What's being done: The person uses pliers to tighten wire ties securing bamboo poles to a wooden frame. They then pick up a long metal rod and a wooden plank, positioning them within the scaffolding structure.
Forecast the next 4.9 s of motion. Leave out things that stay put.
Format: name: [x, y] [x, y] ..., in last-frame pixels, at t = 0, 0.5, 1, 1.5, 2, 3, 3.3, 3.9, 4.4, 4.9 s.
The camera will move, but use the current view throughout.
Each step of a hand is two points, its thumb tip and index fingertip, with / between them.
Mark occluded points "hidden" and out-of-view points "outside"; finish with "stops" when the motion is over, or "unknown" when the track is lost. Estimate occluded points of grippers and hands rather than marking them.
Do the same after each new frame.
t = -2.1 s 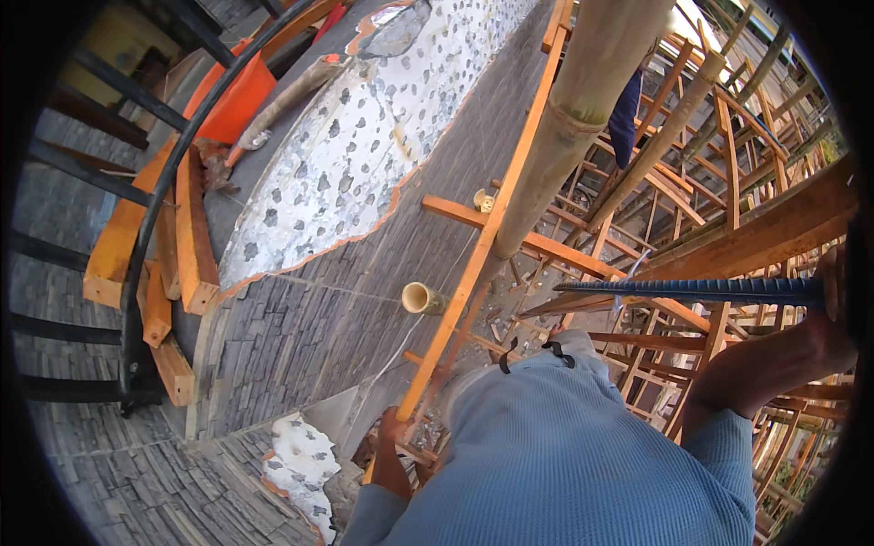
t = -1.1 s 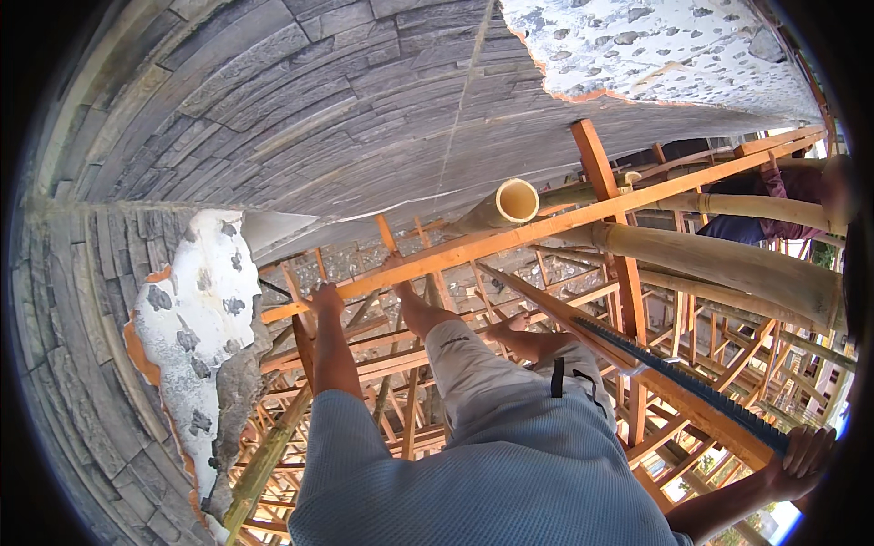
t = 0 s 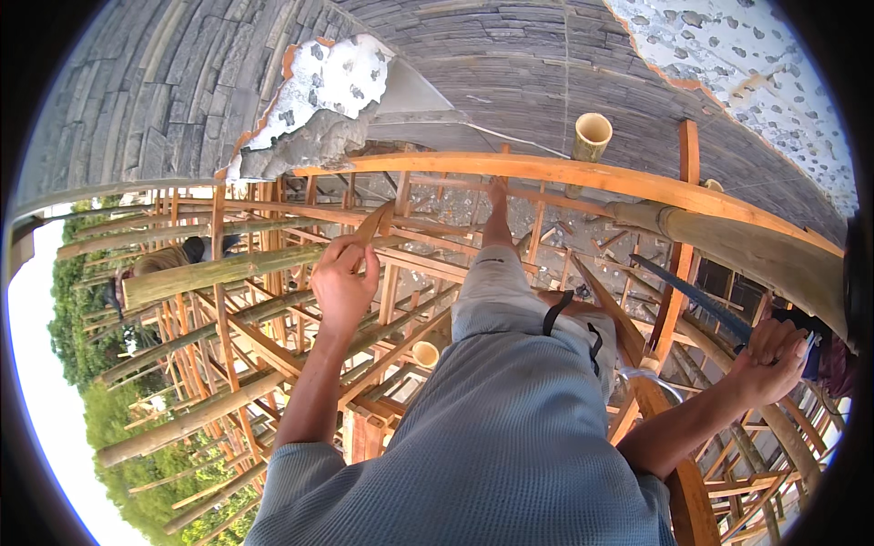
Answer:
blue metal crowbar: [703, 302] [720, 320] [717, 317] [687, 332] [664, 334] [607, 290] [591, 279] [516, 284] [697, 404] hidden
left hand: [366, 247]/[361, 254] [360, 243]/[359, 251] [363, 244]/[360, 257] [369, 249]/[368, 256] [376, 253]/[373, 259] [361, 260]/[363, 265] [359, 257]/[364, 262] [464, 335]/[457, 292] [680, 336]/[637, 302] unknown
right hand: [805, 346]/[778, 359] [826, 370]/[802, 387] [817, 364]/[789, 377] [774, 399]/[748, 406] [768, 412]/[743, 421] [614, 321]/[626, 338] [587, 305]/[603, 327] [459, 301]/[490, 308] unknown

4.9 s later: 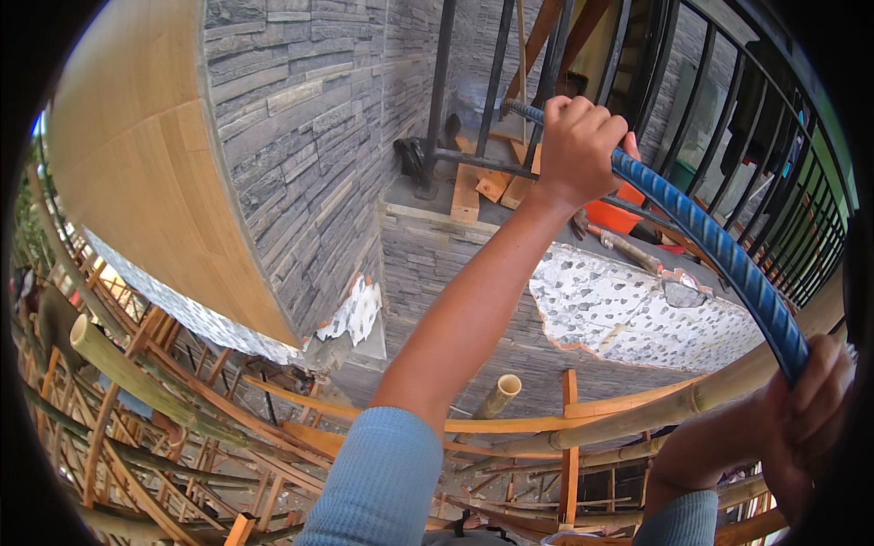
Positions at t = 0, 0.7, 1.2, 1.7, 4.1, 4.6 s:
blue metal crowbar: [676, 205] [470, 124] [502, 152] stops
long wooden plank with nailed block: [574, 416] [574, 416] [574, 416] [563, 417] [400, 388] [360, 388]
left hand: [627, 145]/[611, 138] [193, 369]/[187, 346] [260, 265]/[229, 228] [345, 260]/[308, 228] [531, 382]/[508, 341] [473, 368]/[450, 344]
right hand: [763, 324]/[731, 307] [458, 122]/[475, 128] [640, 468]/[631, 468] [638, 397]/[633, 408] unknown

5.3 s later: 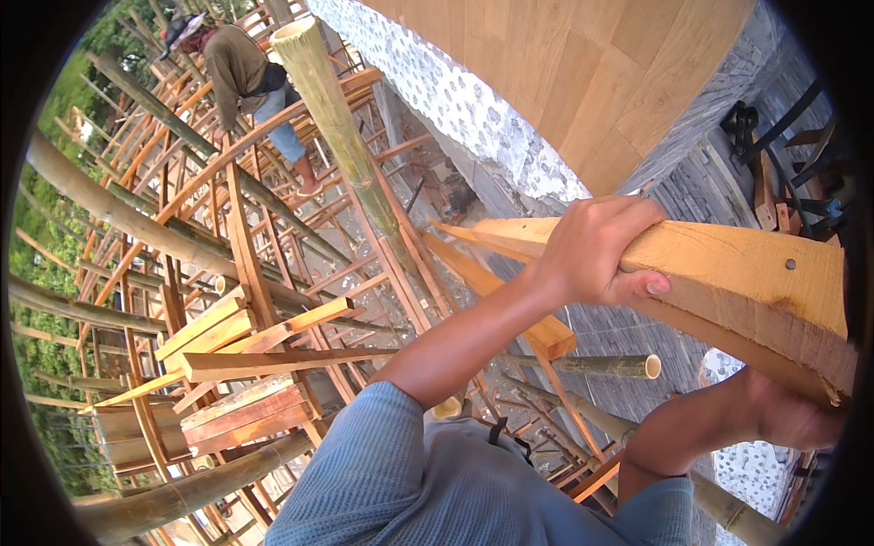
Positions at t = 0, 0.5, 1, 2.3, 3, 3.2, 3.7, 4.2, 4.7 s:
long wooden plank with nailed block: [546, 239] [551, 140] [531, 36] [531, 10] [505, 68] [452, 96] [545, 89] [472, 198] [484, 239]
left hand: [670, 302]/[650, 227] [445, 136]/[463, 88] unknown

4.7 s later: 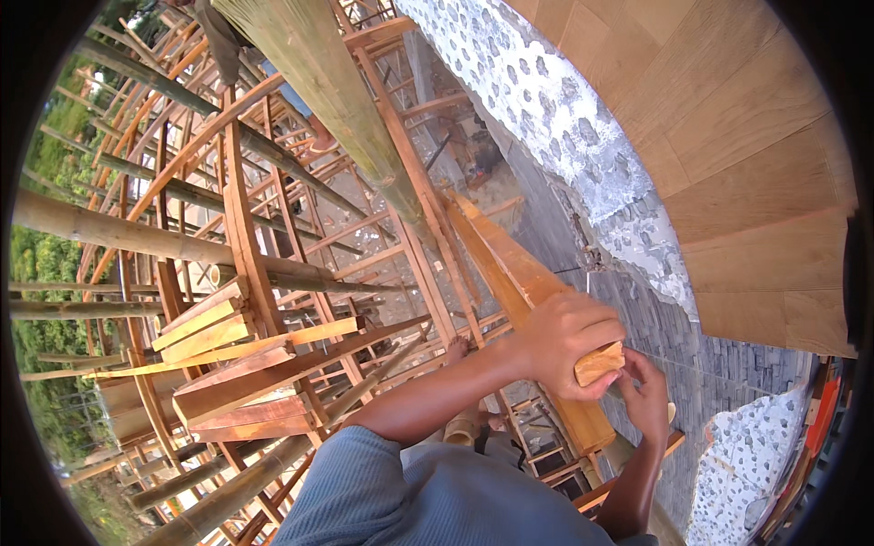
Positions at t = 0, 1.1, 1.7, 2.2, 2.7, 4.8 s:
long wooden plank with nailed block: [533, 280] [516, 274] [527, 278] [555, 289] [547, 294] [547, 294]
left hand: [608, 377]/[622, 347] [604, 356]/[608, 325] [595, 340]/[599, 308] [572, 306]/[571, 271] unknown
right hand: [617, 374]/[619, 351] [614, 394]/[613, 379] [624, 424]/[621, 410] [676, 508]/[681, 500] outside [719, 539]/outside

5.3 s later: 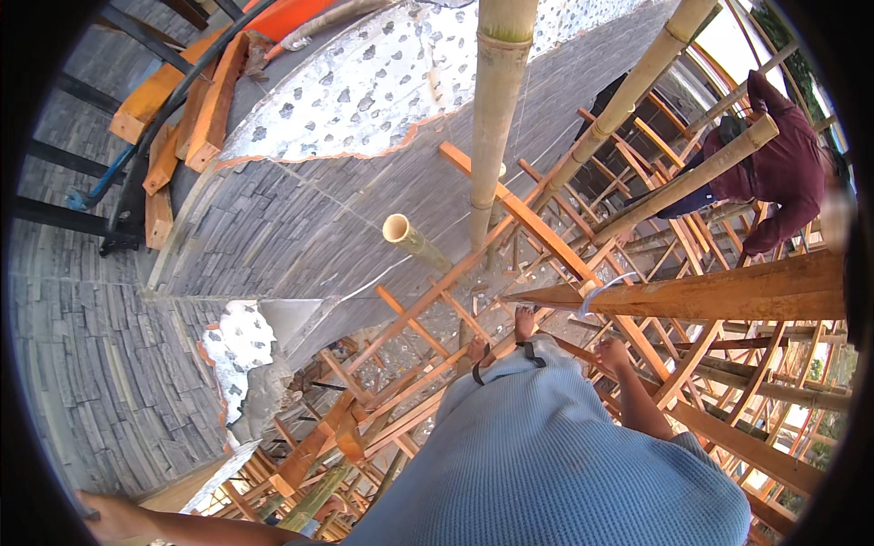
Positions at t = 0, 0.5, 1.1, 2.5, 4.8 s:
thick wooden beam with string tie: [710, 293] [742, 289] [706, 291] [699, 213] [723, 223]
right hand: [599, 346]/[596, 350] [788, 325]/[793, 256] [762, 290]/[766, 244] [709, 293]/[738, 251] [736, 273]/[759, 242]

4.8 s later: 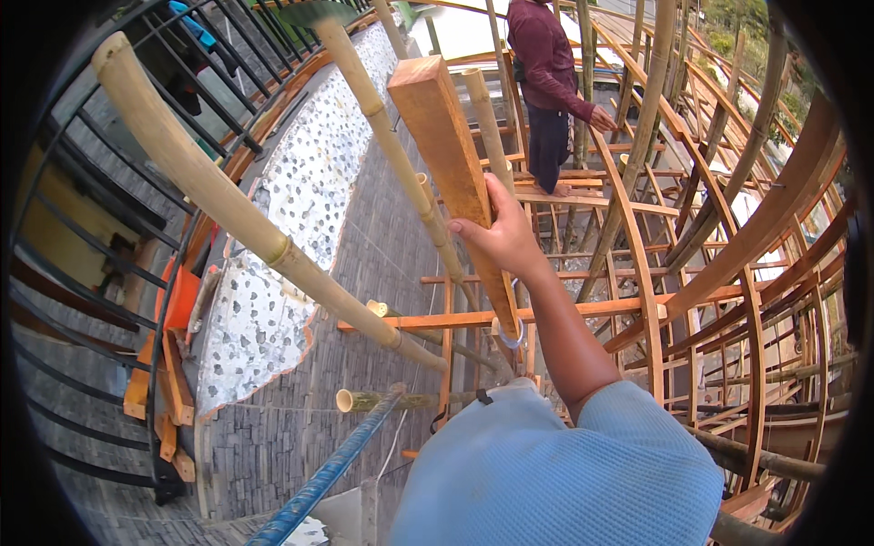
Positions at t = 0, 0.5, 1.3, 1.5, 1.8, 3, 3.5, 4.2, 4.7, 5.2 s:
blue metal crowbar: hidden [423, 445] [760, 459] [749, 504] [749, 480] [663, 437] [661, 436] [719, 418] [750, 372] [743, 365]
thick wooden beam with string tie: [464, 191] [512, 280] [512, 280] [512, 280] [512, 280] [512, 280] [512, 280] [512, 280] hidden hidden
right hand: [446, 224]/[467, 174] [479, 457]/[474, 433] [745, 428]/[731, 442] [760, 474]/[744, 484] [734, 449]/[717, 459] [650, 431]/[650, 440] [649, 427]/[648, 438] [718, 416]/[704, 427] [739, 402]/[744, 394] [679, 535]/outside

